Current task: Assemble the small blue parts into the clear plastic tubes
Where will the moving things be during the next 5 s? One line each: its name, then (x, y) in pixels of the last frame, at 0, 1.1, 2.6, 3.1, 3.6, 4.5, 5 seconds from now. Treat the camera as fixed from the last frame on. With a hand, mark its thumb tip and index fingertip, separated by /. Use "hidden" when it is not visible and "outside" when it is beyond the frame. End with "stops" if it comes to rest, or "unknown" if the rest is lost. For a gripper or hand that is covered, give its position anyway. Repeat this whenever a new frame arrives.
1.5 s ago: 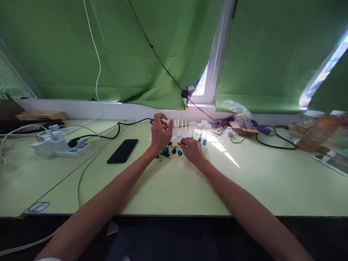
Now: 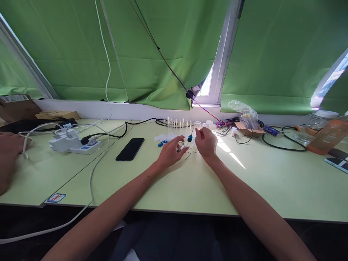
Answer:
clear plastic tube: (179, 147) (178, 148) (176, 158) (175, 160) stops
small blue part on a thin stem: (190, 138) (181, 143) (176, 147) hidden hidden hidden hidden
left hand: (188, 148)/(185, 139) (186, 144)/(184, 137) (183, 142)/(181, 132) (184, 143)/(183, 134) (187, 145)/(187, 137) stops
right hand: (197, 129)/(199, 137) (187, 135)/(189, 141) (186, 135)/(182, 138) (186, 134)/(182, 138) (188, 133)/(186, 137) (187, 134)/(187, 139) (188, 133)/(189, 136)

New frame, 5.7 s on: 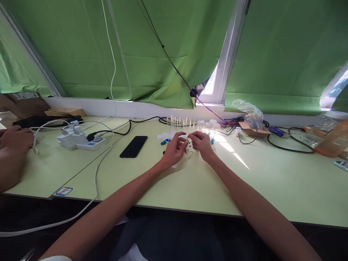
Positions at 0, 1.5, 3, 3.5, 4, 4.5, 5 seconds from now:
left hand: (189, 143)/(187, 136) (185, 140)/(187, 137) (186, 143)/(188, 143) (179, 134)/(181, 137) (182, 137)/(182, 135) (181, 136)/(178, 130) (186, 141)/(180, 131)
right hand: (188, 134)/(191, 138) (187, 143)/(186, 143) (187, 149)/(187, 146) (189, 138)/(190, 139) (187, 139)/(187, 143) (185, 138)/(186, 146) (192, 150)/(192, 149)

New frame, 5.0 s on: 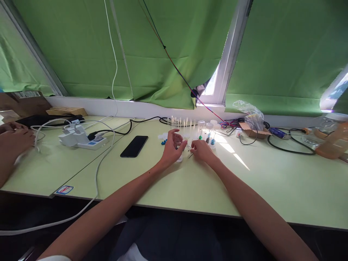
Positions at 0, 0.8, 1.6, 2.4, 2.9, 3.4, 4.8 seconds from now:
clear plastic tube: (179, 153) (180, 150) (180, 146) (182, 146) (182, 146) (182, 147) (185, 147)
small blue part on a thin stem: hidden (179, 146) (179, 147) (181, 148) (181, 148) (182, 149) (188, 147)
left hand: (186, 142)/(181, 131) (188, 143)/(185, 139) (188, 146)/(184, 144) (188, 149)/(187, 145) (189, 148)/(187, 144) (191, 149)/(189, 142) (178, 141)/(178, 141)
right hand: (192, 150)/(192, 150) (194, 150)/(194, 151) (196, 138)/(194, 140) (193, 134)/(191, 137) (193, 133)/(191, 135) (184, 139)/(187, 132) (181, 147)/(184, 140)

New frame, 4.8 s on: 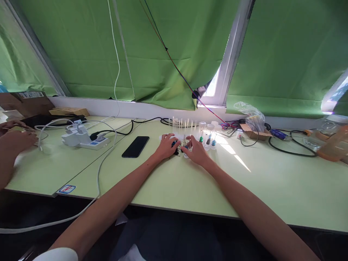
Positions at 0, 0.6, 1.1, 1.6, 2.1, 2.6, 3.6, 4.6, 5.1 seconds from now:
left hand: (179, 142)/(179, 141) (181, 142)/(182, 140) (180, 136)/(179, 136) (177, 131)/(177, 133) (179, 134)/(180, 136) (179, 134)/(182, 139) (182, 139)/(183, 141) (179, 140)/(182, 143) (178, 142)/(181, 144)
right hand: (182, 148)/(185, 140) (182, 147)/(185, 140) (181, 147)/(185, 140) (184, 146)/(186, 141) (184, 148)/(185, 144) (184, 149)/(186, 145) (184, 154)/(183, 150) stops

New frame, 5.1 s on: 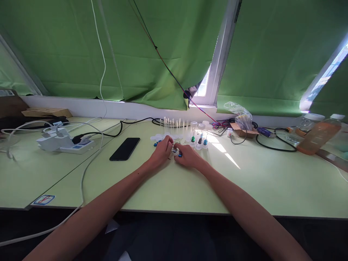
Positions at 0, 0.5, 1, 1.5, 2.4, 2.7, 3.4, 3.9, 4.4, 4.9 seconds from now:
clear plastic tube: (178, 152) (178, 152) (177, 150) (177, 146) (177, 145) (177, 145) (176, 145) (177, 142) (200, 135) (210, 134)
small blue part on a thin stem: (180, 154) (180, 154) (179, 153) (180, 148) (179, 149) (179, 149) (180, 149) (188, 148) (196, 146) hidden
white plastic tube cap: (169, 144) (170, 142) (170, 140) (169, 136) (169, 135) (169, 135) (169, 136) (172, 136) (201, 127) (211, 127)
left hand: (170, 143)/(173, 145) (169, 142)/(172, 144) (168, 140)/(170, 141) (176, 140)/(173, 133) (177, 139)/(173, 134) (177, 139)/(173, 133) (177, 140)/(173, 133) (179, 141)/(174, 130) (177, 140)/(176, 137) (177, 141)/(177, 140)
right hand: (178, 157)/(174, 152) (177, 157)/(174, 151) (176, 155)/(173, 150) (173, 149)/(174, 146) (172, 149)/(174, 148) (172, 149)/(174, 148) (173, 149)/(174, 148) (177, 147)/(175, 136) (196, 131)/(201, 124) (208, 128)/(212, 124)

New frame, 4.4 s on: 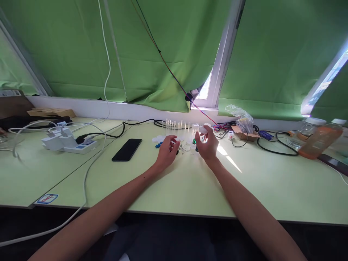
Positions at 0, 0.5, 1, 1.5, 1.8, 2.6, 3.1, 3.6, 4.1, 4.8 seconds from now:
clear plastic tube: (201, 138) (212, 136) stops
white plastic tube cap: (203, 130) (213, 130) (211, 130) stops
left hand: (179, 142)/(178, 139) (179, 143)/(179, 142) (179, 143)/(179, 144) (179, 143)/(179, 146) (179, 143)/(179, 146) (177, 143)/(177, 144) (172, 145)/(171, 146) (173, 141)/(173, 145) (164, 137)/(163, 141) (169, 145)/(165, 148)
right hand: (198, 133)/(202, 127) (210, 130)/(213, 126) (208, 130)/(211, 127) (204, 131)/(210, 126) (203, 131)/(209, 127) (197, 132)/(202, 126) (184, 153)/(183, 149) (183, 153)/(181, 149) stops

